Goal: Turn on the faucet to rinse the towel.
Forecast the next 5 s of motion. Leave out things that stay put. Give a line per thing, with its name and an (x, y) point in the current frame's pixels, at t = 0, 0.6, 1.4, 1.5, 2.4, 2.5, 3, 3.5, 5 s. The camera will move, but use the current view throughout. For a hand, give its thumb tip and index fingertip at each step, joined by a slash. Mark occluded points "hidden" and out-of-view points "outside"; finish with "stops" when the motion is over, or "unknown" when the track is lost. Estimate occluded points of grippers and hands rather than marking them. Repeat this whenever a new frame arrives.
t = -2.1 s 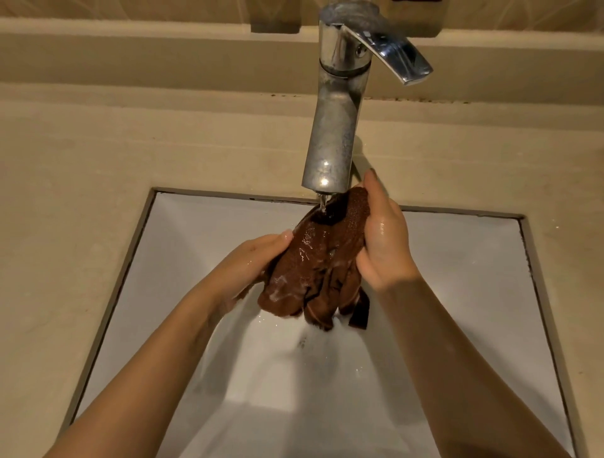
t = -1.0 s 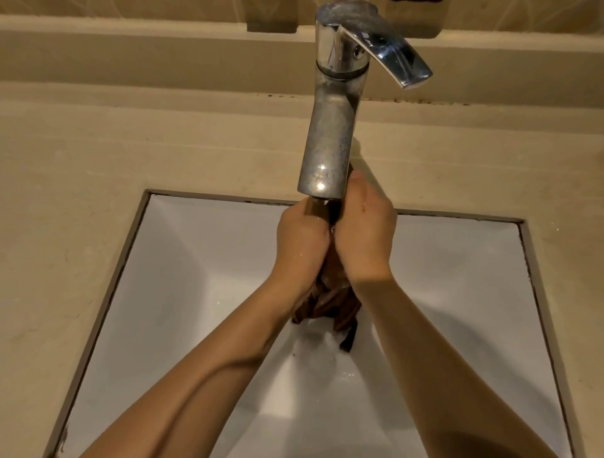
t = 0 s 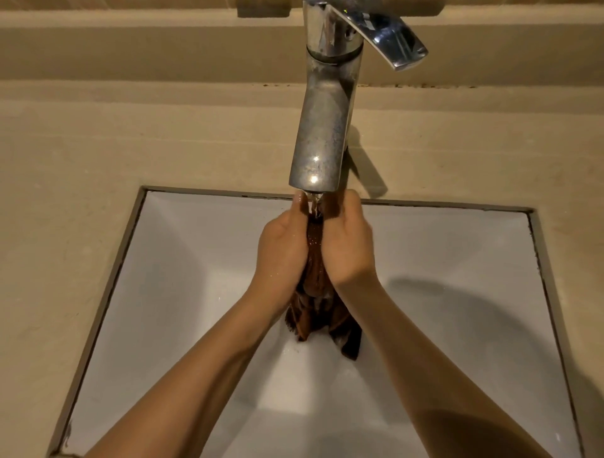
brown towel: (318, 288) (316, 261) (304, 300) (308, 299) (313, 272) (306, 269) (321, 297) (320, 264) (309, 265)
left hand: (300, 191)/(323, 223) (357, 271)/(355, 253) (342, 276)/(336, 279) (346, 276)/(338, 280) (289, 241)/(298, 225) (273, 236)/(273, 222) (293, 273)/(303, 236) (269, 241)/(287, 241) (292, 200)/(325, 215)
right hand: (321, 193)/(315, 203) (304, 198)/(295, 199) (307, 202)/(302, 221) (308, 202)/(307, 219) (330, 246)/(333, 221) (329, 243)/(340, 208) (353, 318)/(340, 282) (361, 217)/(340, 215) (316, 201)/(314, 206)

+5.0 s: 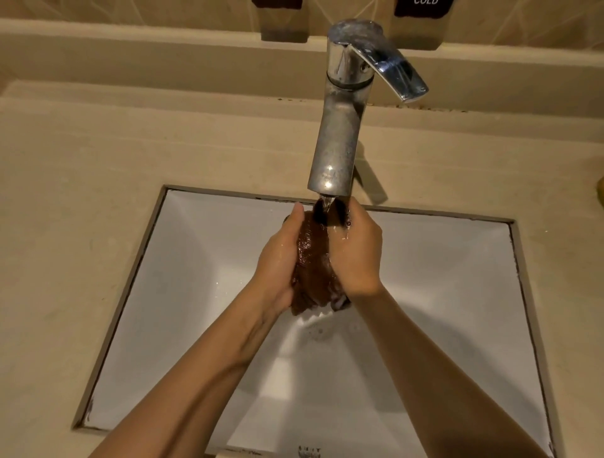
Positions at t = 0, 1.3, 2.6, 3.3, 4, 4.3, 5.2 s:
brown towel: (315, 262) (326, 265) (313, 256) (304, 267) (324, 266) (328, 265) (313, 259)
left hand: (302, 203)/(331, 217) (312, 207)/(337, 225) (263, 199)/(293, 210) (300, 243)/(321, 243) (300, 227)/(331, 227) (313, 230)/(324, 225) (297, 222)/(312, 223)
right hand: (324, 205)/(322, 209) (350, 202)/(328, 213) (328, 255)/(336, 220) (306, 283)/(291, 246) (328, 217)/(331, 193) (320, 223)/(333, 187) (328, 213)/(328, 195)

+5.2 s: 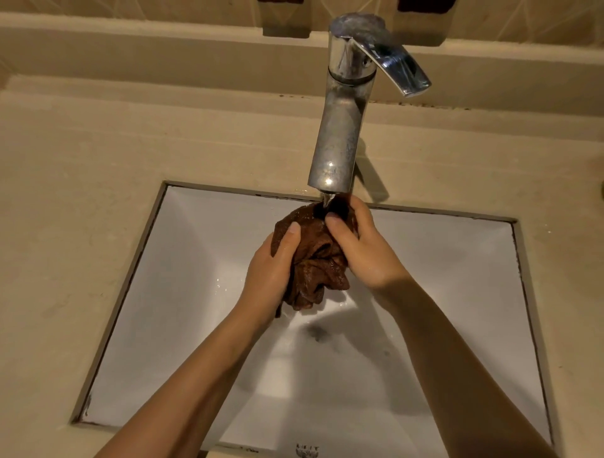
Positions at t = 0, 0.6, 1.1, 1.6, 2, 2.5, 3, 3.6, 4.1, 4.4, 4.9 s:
brown towel: (313, 257) (315, 251) (336, 255) (332, 250) (331, 252) (322, 279) (314, 319) (310, 318) (317, 280) (305, 277) (302, 299)
chrome faucet lever handle: (385, 55) (385, 55) (383, 57) (377, 29) (373, 29) (383, 50) stops
left hand: (297, 219)/(312, 221) (301, 218)/(309, 199) (333, 228)/(330, 213) (326, 222)/(329, 211) (328, 226)/(330, 214) (313, 241)/(328, 239) (305, 225)/(326, 250) (311, 229)/(330, 247) (268, 216)/(306, 234) (280, 231)/(326, 252) (308, 260)/(321, 271)
right hand: (328, 211)/(329, 192) (337, 217)/(326, 201) (423, 76)/(364, 119) (340, 16)/(363, 46) (340, 17)/(360, 47) (415, 66)/(363, 135) (300, 227)/(307, 235) (305, 222)/(309, 231) (319, 225)/(321, 217) (328, 247)/(323, 215) (311, 220)/(305, 245)

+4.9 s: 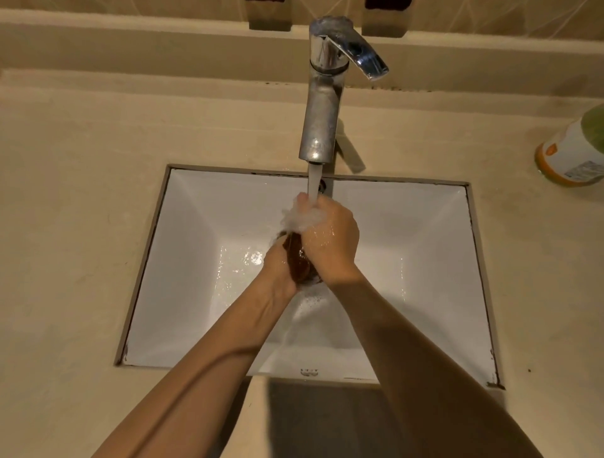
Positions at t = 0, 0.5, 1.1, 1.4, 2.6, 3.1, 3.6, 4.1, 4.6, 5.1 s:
brown towel: (298, 257) (302, 243) (304, 263) (305, 252) (304, 256) (308, 258) (301, 251) (308, 248) (307, 242) (314, 254)
left hand: (301, 225)/(312, 233) (279, 221)/(283, 211) (310, 215)/(313, 227) (285, 206)/(299, 219) (316, 212)/(321, 214) (306, 209)/(319, 224) (281, 192)/(296, 214) (302, 200)/(316, 212) (302, 202)/(331, 211) (338, 256)/(337, 242)
right hand: (302, 190)/(298, 212) (319, 217)/(314, 204) (309, 190)/(301, 209) (317, 190)/(311, 203) (319, 190)/(311, 203) (305, 211)/(310, 213) (313, 235)/(309, 224) (327, 197)/(309, 204) (320, 187)/(302, 197) (298, 197)/(295, 198)

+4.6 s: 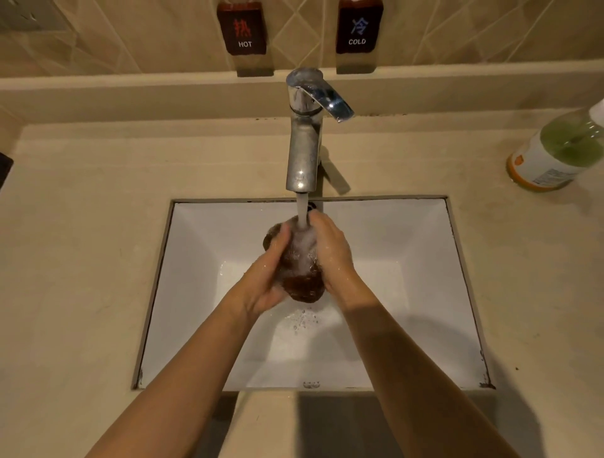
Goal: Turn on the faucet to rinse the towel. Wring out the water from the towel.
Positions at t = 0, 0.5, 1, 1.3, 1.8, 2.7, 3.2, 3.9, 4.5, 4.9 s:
brown towel: (300, 263) (307, 273) (300, 273) (300, 269) (302, 254) (310, 260) (307, 270) (318, 252) (337, 208) (344, 161)
left hand: (293, 227)/(321, 233) (328, 274)/(328, 261) (318, 256)/(319, 266) (277, 234)/(314, 245) (285, 221)/(305, 226) (292, 230)/(316, 238) (295, 230)/(323, 245) (270, 218)/(285, 211) (317, 116)/(304, 85) (426, 63)/(396, 8)
right hand: (308, 212)/(293, 222) (288, 224)/(287, 224) (313, 209)/(300, 222) (328, 223)/(313, 226) (344, 176)/(332, 181) (344, 114)/(331, 142) (314, 245)/(316, 220) (336, 232)/(332, 216) (332, 258)/(324, 191) (319, 167)/(333, 94)

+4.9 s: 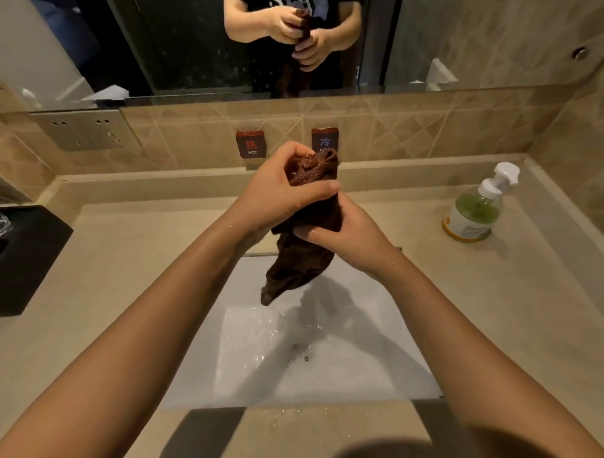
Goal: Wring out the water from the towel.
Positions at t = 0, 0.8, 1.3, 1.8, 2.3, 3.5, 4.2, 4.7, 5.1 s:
brown towel: (307, 222) (311, 291) (300, 315) (292, 307) (303, 296) (290, 298) (297, 313) (299, 319) (296, 284)
left hand: (336, 180)/(322, 160) (313, 218)/(350, 269) (345, 294)/(335, 305) (319, 283)/(315, 298) unknown
right hand: (294, 225)/(301, 190) (346, 202)/(316, 204) (315, 224)/(316, 247) (312, 237)/(309, 259) (330, 231)/(305, 224) (306, 235)/(293, 223) (312, 213)/(315, 233) (301, 225)/(304, 243) (308, 199)/(301, 219)

